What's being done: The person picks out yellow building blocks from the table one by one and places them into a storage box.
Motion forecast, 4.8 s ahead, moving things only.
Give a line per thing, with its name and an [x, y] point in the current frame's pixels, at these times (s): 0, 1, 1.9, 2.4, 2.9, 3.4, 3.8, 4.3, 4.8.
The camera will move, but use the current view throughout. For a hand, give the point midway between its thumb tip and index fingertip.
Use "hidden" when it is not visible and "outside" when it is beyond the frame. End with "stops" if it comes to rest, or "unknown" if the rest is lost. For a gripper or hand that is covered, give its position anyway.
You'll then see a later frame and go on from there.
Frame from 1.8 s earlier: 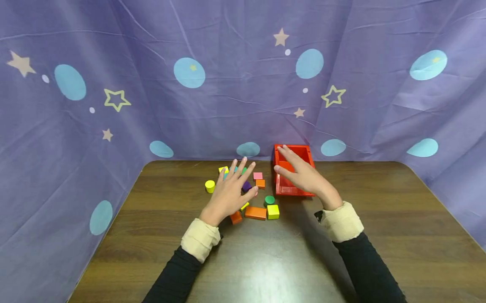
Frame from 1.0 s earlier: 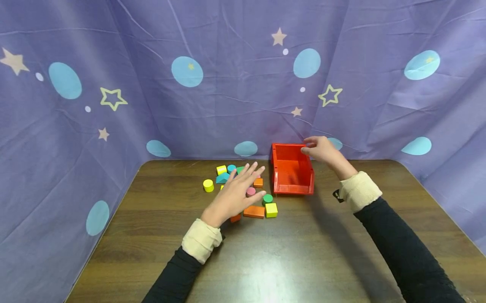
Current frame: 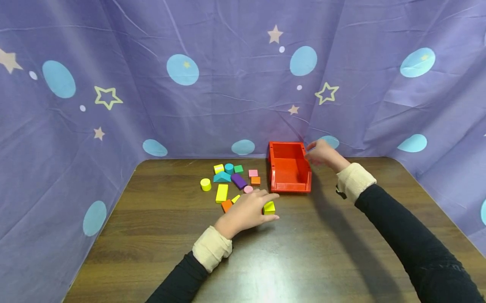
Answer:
yellow cube block: [269, 208] [269, 208] [271, 209] [273, 209] [273, 210] [274, 210] [274, 207] [274, 198] [272, 177]
left hand: [273, 207] [270, 209] [268, 211] [268, 211] [266, 211] [267, 212] [268, 210] [267, 200] [268, 179]

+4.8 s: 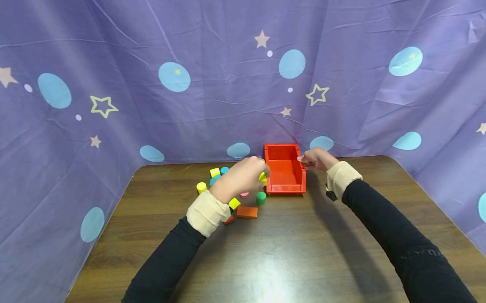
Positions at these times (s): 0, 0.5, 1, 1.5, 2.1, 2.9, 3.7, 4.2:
yellow cube block: [264, 178] [272, 160] [281, 154] [290, 152] [293, 152] [294, 154] hidden hidden
left hand: [260, 181] [272, 163] [280, 157] [285, 155] [286, 152] [286, 154] [282, 155] [282, 159]

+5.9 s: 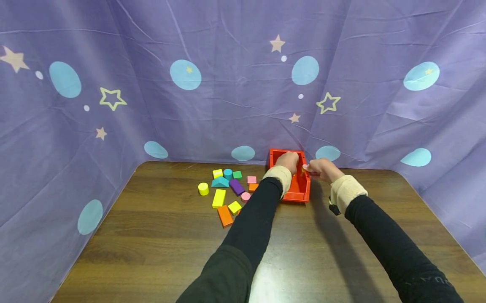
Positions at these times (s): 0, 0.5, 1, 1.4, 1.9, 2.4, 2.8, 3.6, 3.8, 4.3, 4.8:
left hand: [289, 169] [287, 168] [283, 162] [285, 157] [295, 151] [299, 152] [295, 155] [271, 161] [264, 167] [247, 182] [239, 195]

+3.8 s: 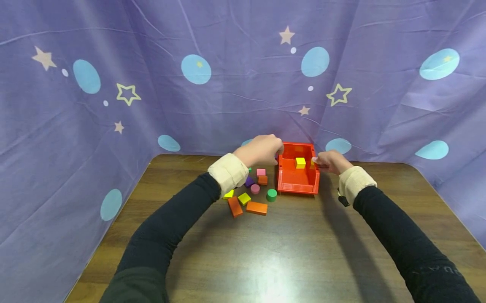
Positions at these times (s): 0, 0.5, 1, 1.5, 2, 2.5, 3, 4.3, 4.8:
left hand: [272, 160] [256, 174] [249, 187] [244, 197] stops

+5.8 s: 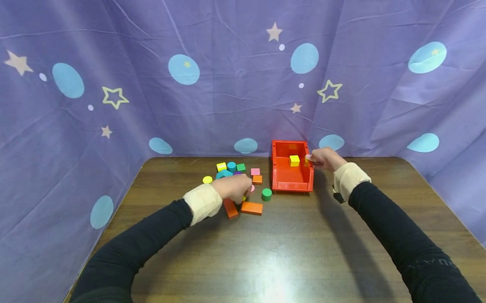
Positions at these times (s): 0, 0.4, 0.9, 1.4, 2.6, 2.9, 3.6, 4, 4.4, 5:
yellow cube block: [244, 199] [243, 193] [247, 177] [264, 164] [288, 147] [292, 147] hidden hidden hidden hidden
left hand: [234, 199] [232, 190] [240, 179] [255, 165] [283, 148] [288, 146] [292, 150] [293, 148] [291, 148] [287, 151]

